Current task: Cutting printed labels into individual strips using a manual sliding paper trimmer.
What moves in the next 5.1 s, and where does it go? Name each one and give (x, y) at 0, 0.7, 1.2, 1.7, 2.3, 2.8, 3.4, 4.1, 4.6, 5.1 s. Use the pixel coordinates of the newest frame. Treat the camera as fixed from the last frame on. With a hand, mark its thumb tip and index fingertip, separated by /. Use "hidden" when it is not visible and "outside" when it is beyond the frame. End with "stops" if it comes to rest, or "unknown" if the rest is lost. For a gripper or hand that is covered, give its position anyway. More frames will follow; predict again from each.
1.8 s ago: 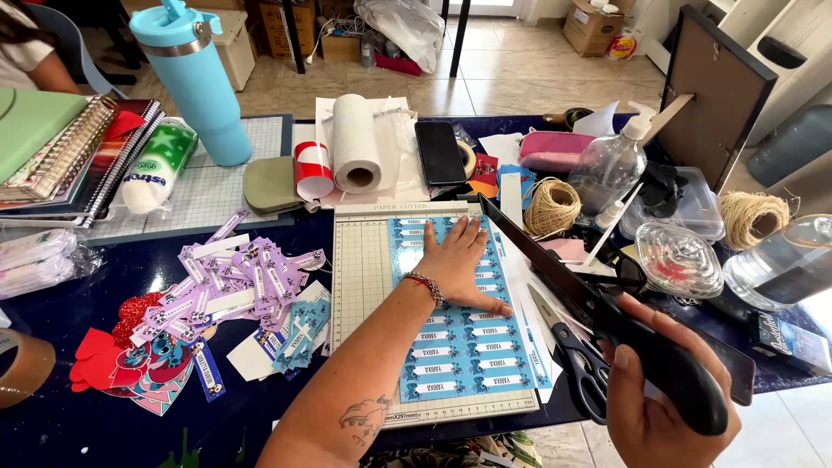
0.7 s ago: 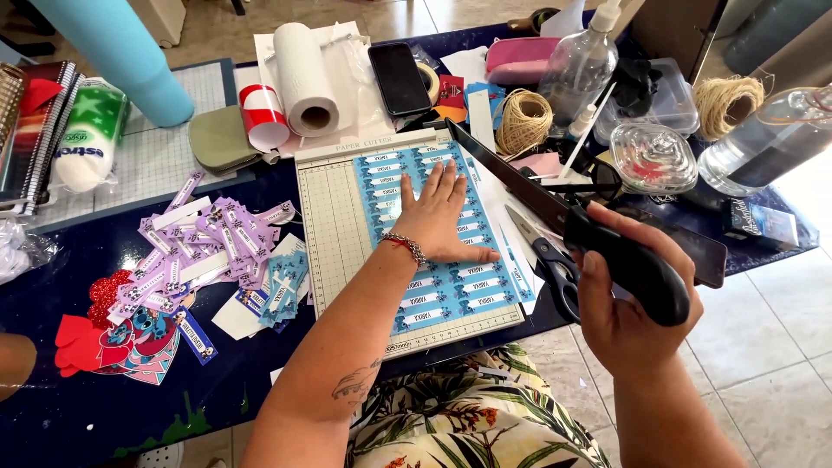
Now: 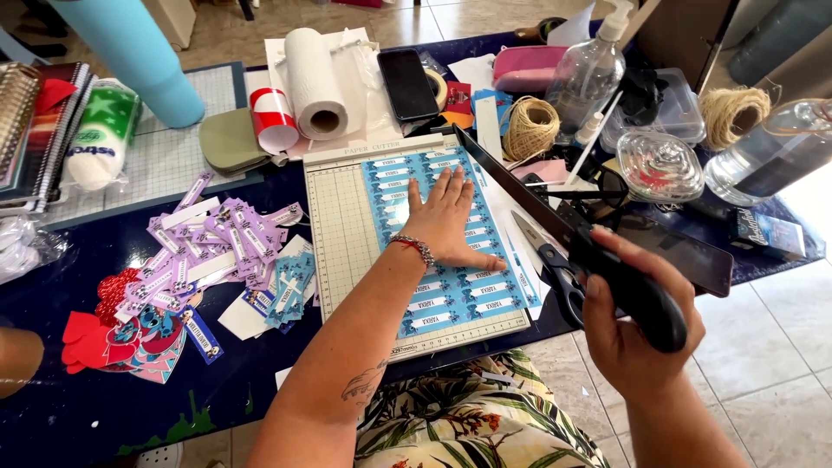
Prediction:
black paper cutter blade arm: (575, 239) (540, 286) (534, 280) (525, 282) (578, 251) (588, 172) (601, 144) (605, 139) (598, 148) (591, 168)
blue printed label sheet: (442, 243) (448, 258) (450, 259) (449, 268) (409, 338) (420, 358) (457, 330) (457, 330) (481, 306) (508, 258)
thin white paper offcut: hidden hidden hidden hidden hidden hidden (499, 175) (581, 211) stops
left hand: (505, 269)/(470, 180) (509, 275)/(471, 181) (513, 273)/(474, 181) (513, 274)/(475, 181) (475, 293)/(442, 211) (457, 303)/(422, 217) (490, 137)/(522, 146) (563, 179)/(550, 170) (450, 289)/(429, 196) (489, 268)/(461, 184)
right hand: (594, 281)/(629, 254) (553, 366)/(576, 340) (556, 372)/(568, 318) (548, 380)/(556, 335) (634, 305)/(670, 264) (657, 180)/(708, 123) (667, 144)/(721, 79) (668, 141)/(718, 74) (654, 149)/(708, 96) (645, 179)/(700, 134)

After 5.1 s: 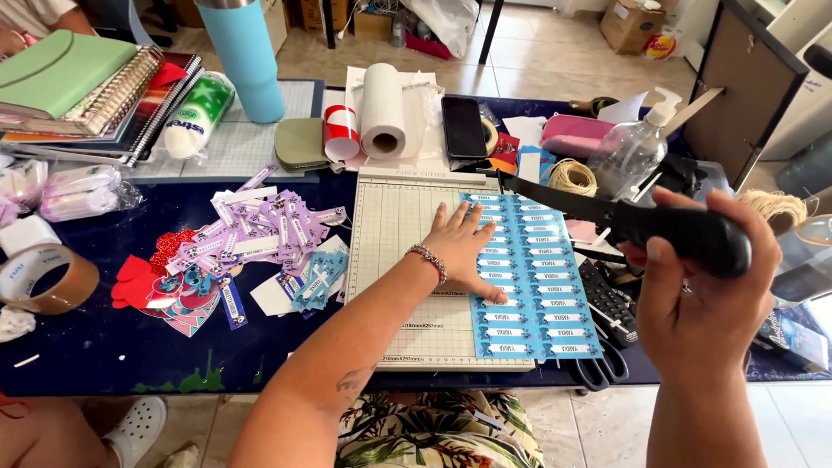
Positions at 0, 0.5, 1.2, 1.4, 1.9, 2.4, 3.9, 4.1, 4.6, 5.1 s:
black paper cutter blade arm: (616, 218) (601, 262) (595, 273) (592, 274) (590, 276) (587, 282) (557, 328) (561, 332) (550, 329) (582, 325)
blue printed label sheet: (530, 273) (523, 258) (517, 257) (511, 258) (509, 259) (515, 260) (545, 272) (553, 279) (518, 284) (448, 295)
left hand: (505, 303)/(494, 222) (507, 298)/(494, 219) (504, 298)/(492, 220) (502, 297)/(492, 219) (503, 298)/(491, 219) (506, 298)/(493, 220) (539, 347)/(522, 243) (540, 349)/(523, 244) (541, 345)/(526, 243) (489, 299)/(452, 264)
right hand: (663, 237)/(716, 206) (636, 315)/(691, 295) (628, 333)/(686, 318) (628, 335)/(684, 321) (626, 336)/(681, 323) (620, 345)/(679, 336) (570, 431)/(598, 405) (556, 435)/(589, 382) (561, 434)/(571, 388) (599, 396)/(628, 365)

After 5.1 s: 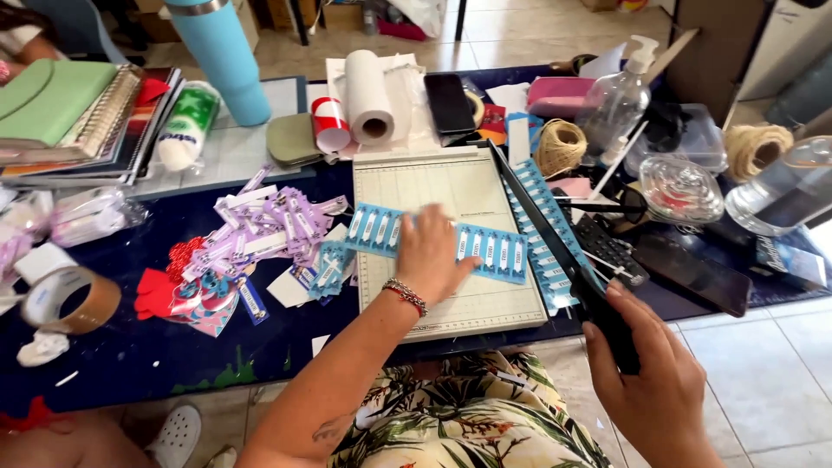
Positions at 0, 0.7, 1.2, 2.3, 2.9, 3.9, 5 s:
black paper cutter blade arm: (569, 265) (550, 267) (544, 266) (540, 267) (540, 267) (551, 263) (546, 270)
left hand: (484, 260)/(446, 232) (509, 250)/(495, 224) (513, 247)/(497, 220) stops
right hand: (592, 327)/(613, 294) (580, 344)/(586, 306) (577, 348)/(582, 311) stops

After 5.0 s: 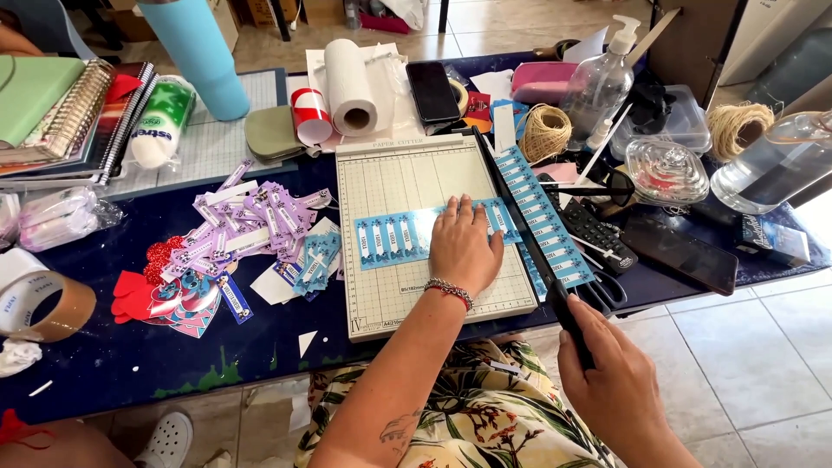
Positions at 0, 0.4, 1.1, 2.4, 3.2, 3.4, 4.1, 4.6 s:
left hand: (501, 232)/(480, 205) (502, 229)/(481, 204) (500, 231)/(480, 205) (475, 234)/(460, 209) (487, 229)/(472, 206) (487, 228)/(471, 205) (489, 230)/(483, 209) (475, 223)/(459, 200)

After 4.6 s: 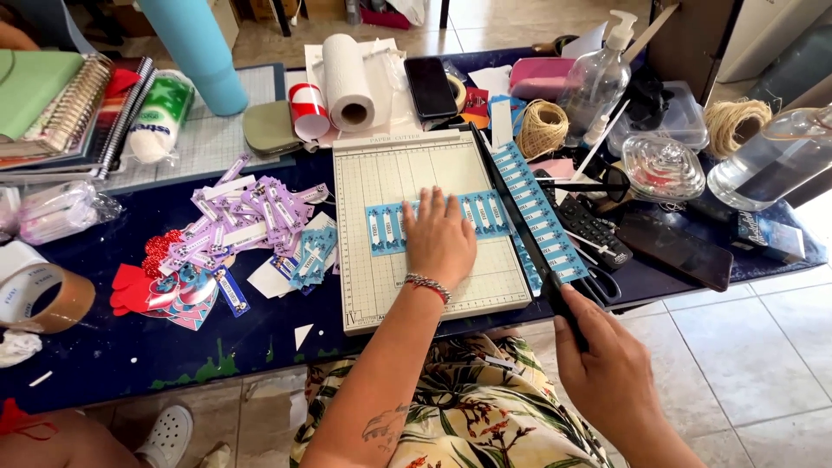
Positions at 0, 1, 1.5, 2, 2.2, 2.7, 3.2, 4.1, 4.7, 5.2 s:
blue printed label sheet: (437, 222) (445, 219) (444, 219) (444, 219) (444, 219) (444, 220) (453, 217) (452, 218) (449, 217) (459, 216)
right hand: (562, 326)/(566, 288) (558, 326)/(562, 288) (558, 326)/(561, 289) (557, 327)/(560, 292) (554, 329)/(558, 293) (563, 321)/(566, 283) (560, 322)/(561, 284) (555, 326)/(557, 289) (548, 341)/(553, 304) (563, 324)/(565, 286)

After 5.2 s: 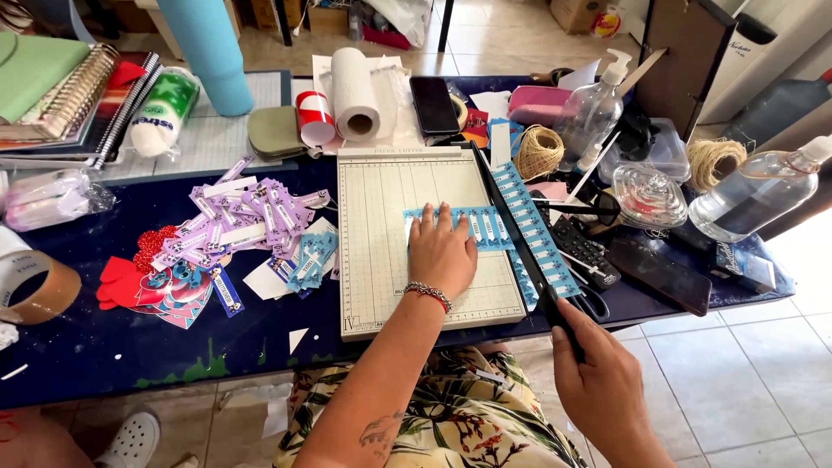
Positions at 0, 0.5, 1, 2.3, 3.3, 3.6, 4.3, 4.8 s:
right hand: (559, 337)/(562, 301) (555, 336)/(559, 302) (553, 339)/(556, 305) (559, 335)/(563, 298) (554, 337)/(557, 303) (544, 349)/(548, 315) stops

